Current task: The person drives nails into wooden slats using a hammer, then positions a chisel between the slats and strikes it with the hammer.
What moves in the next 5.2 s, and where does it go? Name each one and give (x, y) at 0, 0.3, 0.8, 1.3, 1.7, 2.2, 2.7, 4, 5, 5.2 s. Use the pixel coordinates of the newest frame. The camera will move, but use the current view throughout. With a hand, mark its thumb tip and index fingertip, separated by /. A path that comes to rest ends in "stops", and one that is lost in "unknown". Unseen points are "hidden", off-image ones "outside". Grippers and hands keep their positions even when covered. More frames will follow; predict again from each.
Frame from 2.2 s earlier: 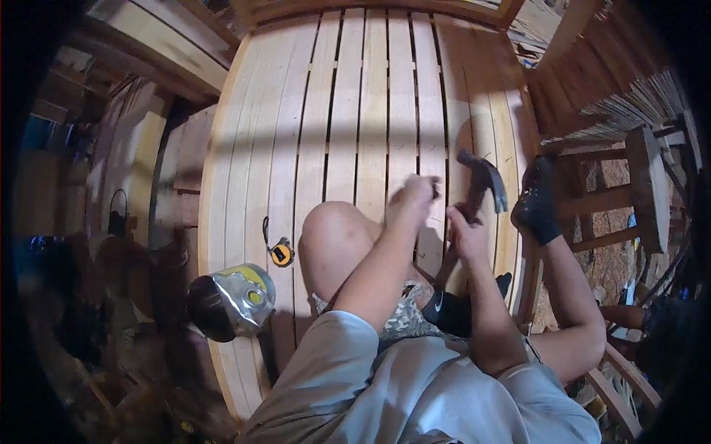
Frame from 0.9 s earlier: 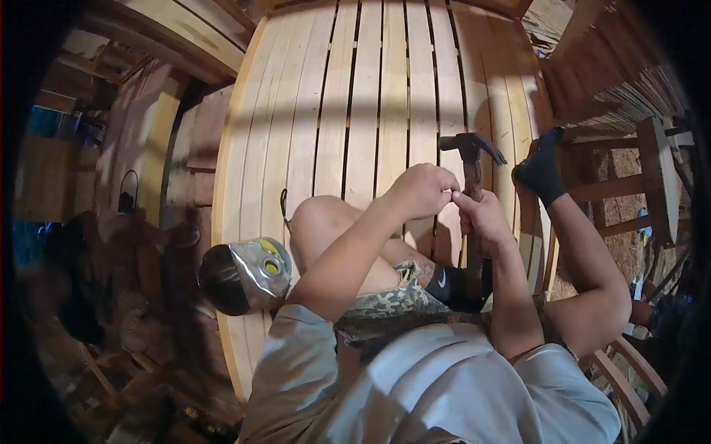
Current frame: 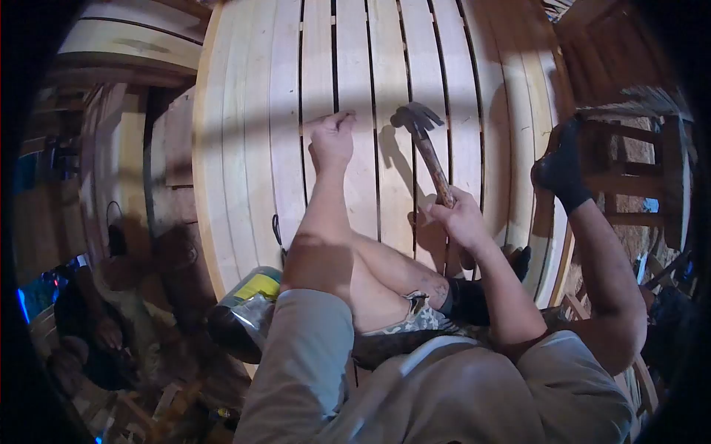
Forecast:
claw hammer with wooden handle: (429, 160) (413, 133) (385, 136) (390, 136) (430, 134) (438, 137) (474, 143) (379, 130) (344, 135) (341, 134)
handful of small nails: hidden hidden hidden hidden (368, 137) (400, 145) hidden hidden hidden hidden
small steel nail: hidden hidden hidden hidden hidden hidden (430, 144) (314, 121) (314, 122) hidden
left hand: (349, 116)/(350, 112) (352, 119)/(351, 118) (347, 119)/(348, 117) (321, 118)/(327, 118) (351, 121)/(353, 118) (386, 130)/(380, 125) (406, 132)/(405, 137) (313, 124)/(313, 120) (312, 127)/(308, 123) (294, 131)/(293, 129)
right hand: (431, 207)/(438, 208) (419, 180)/(432, 186) (401, 165)/(415, 178) (402, 172)/(413, 182) (408, 169)/(415, 168) (409, 160)/(414, 163) (443, 155)/(439, 164) (386, 174)/(399, 176) (355, 169)/(371, 175) (358, 161)/(376, 166)

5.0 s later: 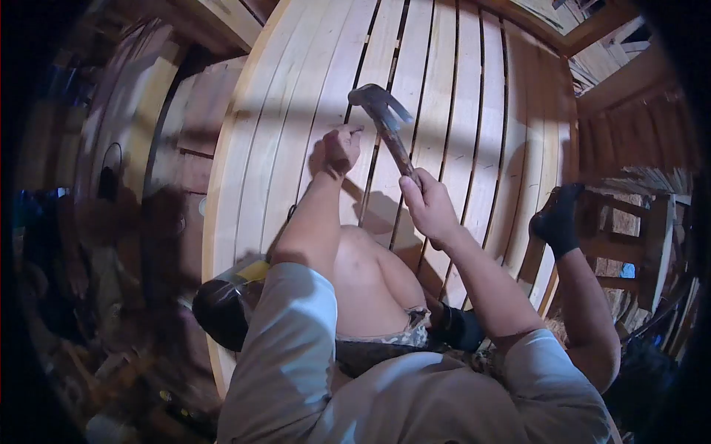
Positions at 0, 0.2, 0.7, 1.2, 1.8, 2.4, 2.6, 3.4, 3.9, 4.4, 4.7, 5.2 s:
claw hammer with wooden handle: (397, 148) (391, 147) (485, 199) (450, 204) (445, 195) (443, 168) (434, 131) (393, 149) (353, 142) (357, 131) (359, 140) (369, 135)
handful of small nails: hidden hidden (432, 198) (414, 217) (402, 203) hidden hidden hidden hidden hidden hidden hidden
small steel nail: hidden hidden hidden hidden hidden (418, 185) (310, 105) (322, 123) (317, 127) stops
left hand: (356, 134)/(352, 129) (337, 132)/(336, 130) (429, 187)/(430, 180) (406, 203)/(399, 199) (392, 191)/(385, 192) (405, 178)/(399, 175) (317, 110)/(314, 110) (322, 126)/(322, 124) (324, 130)/(319, 130) (324, 129)/(320, 130) (314, 132)/(310, 127) (321, 133)/(313, 134)
right hand: (401, 180)/(408, 191) (401, 175)/(411, 184) (446, 217)/(450, 217) (425, 226)/(427, 228) (419, 220)/(420, 219) (422, 191)/(423, 195) (425, 168)/(427, 154) (400, 191)/(410, 192) (366, 165)/(382, 176) (366, 169)/(380, 178) (369, 169)/(378, 184) (372, 167)/(376, 186)

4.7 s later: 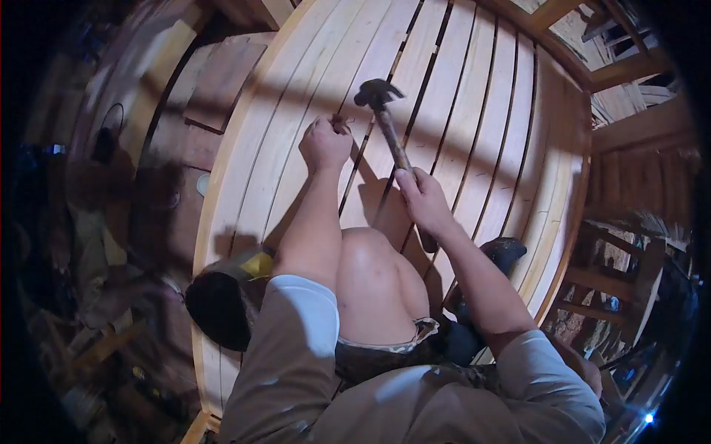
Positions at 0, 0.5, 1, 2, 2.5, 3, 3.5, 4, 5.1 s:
claw hammer with wooden handle: (392, 142) (403, 139) (380, 146) (471, 227) (487, 251) (463, 271) (487, 275) (491, 255) (398, 153)
yellow-labelled tin can with plastic bag: (226, 299) (226, 299) (226, 299) (226, 299) (226, 299) (226, 299) (236, 314) (219, 321) (207, 331)
handful of small nails: hidden hidden hidden (443, 217) (451, 248) hidden hidden hidden hidden
small steel nail: hidden hidden hidden hidden hidden (439, 280) (451, 274) (459, 251) (370, 145)
left hand: (341, 124)/(336, 118) (348, 126)/(339, 126) (353, 118)/(343, 123) (440, 207)/(446, 194) (456, 239)/(469, 225) (404, 249)/(412, 232) (288, 260)/(291, 255) (270, 294)/(270, 293) (362, 146)/(362, 143)
right hand: (399, 174)/(403, 191) (402, 172)/(401, 192) (387, 178)/(397, 188) (447, 230)/(451, 220) (457, 259)/(461, 251) (446, 279)/(447, 272) (461, 273)/(462, 285) (467, 253)/(466, 261) (385, 160)/(385, 161)

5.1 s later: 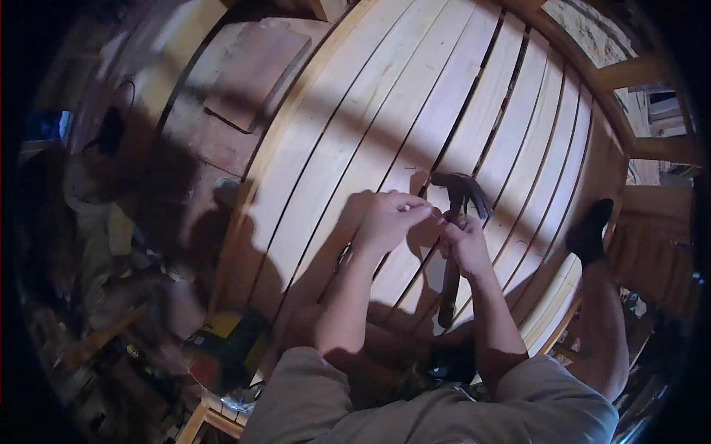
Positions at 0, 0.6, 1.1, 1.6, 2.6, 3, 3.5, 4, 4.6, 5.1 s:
claw hammer with wooden handle: (457, 220) (462, 219) (468, 189) (423, 190) (432, 203) (474, 194) (473, 188) (459, 184) (467, 182) (396, 180)
small steel nail: (434, 211) (376, 148) (380, 149) (374, 152) (372, 157) (372, 157) (372, 157) hidden hidden hidden
small steel nail: hidden hidden hidden hidden hidden (435, 228) (429, 230) (384, 180) (338, 133) (339, 132)
left hand: (424, 208)/(422, 203) (372, 148)/(370, 142) (373, 148)/(372, 144) (376, 158)/(369, 157) (377, 201)/(387, 198) (427, 230)/(437, 221) (423, 227)/(420, 227) (379, 177)/(373, 175) (337, 133)/(334, 129) (335, 136)/(335, 131)
right hand: (443, 225)/(441, 223) (450, 254)/(454, 252) (463, 225)/(462, 229) (438, 227)/(447, 230) (426, 243)/(426, 251) (432, 235)/(440, 229) (441, 232)/(453, 219) (449, 231)/(454, 222) (460, 226)/(461, 219) (405, 216)/(414, 220)

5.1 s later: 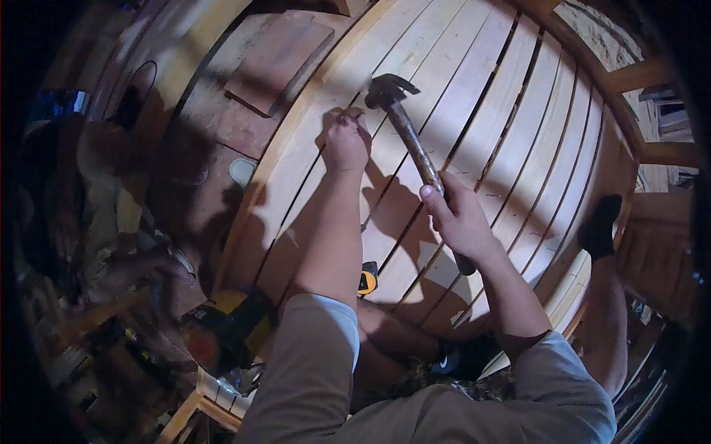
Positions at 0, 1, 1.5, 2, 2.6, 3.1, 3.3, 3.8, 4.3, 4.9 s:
claw hammer with wooden handle: (417, 153) (411, 150) (406, 149) (451, 291) (451, 317) (482, 300) (490, 298) (490, 314) (510, 335) (621, 416)
yellow-labelled tin can with plastic bag: (228, 334) (228, 334) (228, 334) (228, 334) (245, 349) (247, 357) stops
flat chisel with wooden handle: hidden hidden hidden (283, 376) (283, 376) (283, 376) (281, 383) (293, 405) outside (447, 316)
left hand: (357, 116)/(356, 112) (363, 117)/(359, 118) (346, 135)/(341, 135) (360, 219)/(364, 216) (221, 358)/(217, 349) (316, 384)/(312, 382) (292, 377)/(286, 374) (303, 401)/(296, 394) outside (484, 327)/(475, 301)
right hand: (425, 187)/(432, 195) (414, 186)/(425, 189) (417, 184)/(428, 191) (450, 316)/(450, 314) (448, 333)/(449, 332) (495, 326)/(495, 313) (511, 319)/(493, 299) (504, 336)/(490, 309) (532, 352)/(536, 340) (589, 433)/(597, 424)

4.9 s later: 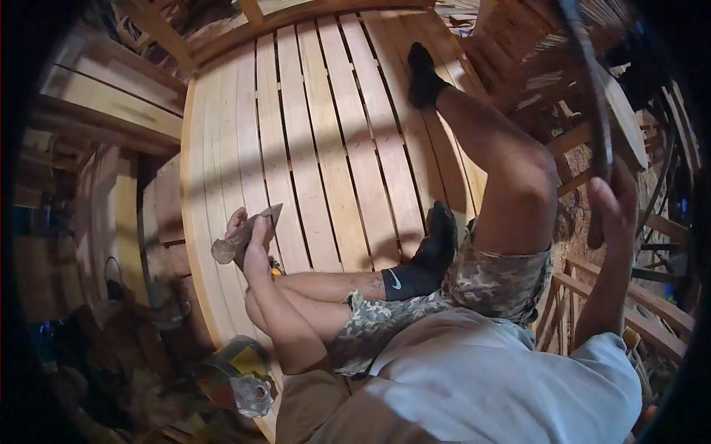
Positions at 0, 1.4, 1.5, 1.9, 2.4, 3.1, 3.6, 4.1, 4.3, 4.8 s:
claw hammer with wooden handle: (595, 111) (537, 319) (534, 320) (532, 317) hidden hidden hidden hidden hidden hidden
flat chisel with wooden handle: (247, 234) (298, 224) stops
left hand: (260, 219)/(244, 212) (310, 245)/(285, 239) (286, 303)/(262, 297) (338, 390)/(339, 392) (349, 389)/(351, 391) (330, 350)/(331, 353) (319, 361)/(321, 364) (317, 362)/(321, 367) (315, 359)/(319, 364) (278, 316)/(275, 321)
right hand: (588, 184)/(588, 166) (530, 333)/(537, 329) (529, 333)/(535, 330) (528, 331)/(534, 329) (528, 332)/(533, 329) (520, 354)/(523, 353) (514, 365)/(517, 365) (515, 368)/(518, 368) (516, 369)/(518, 370) (529, 352)/(531, 354)

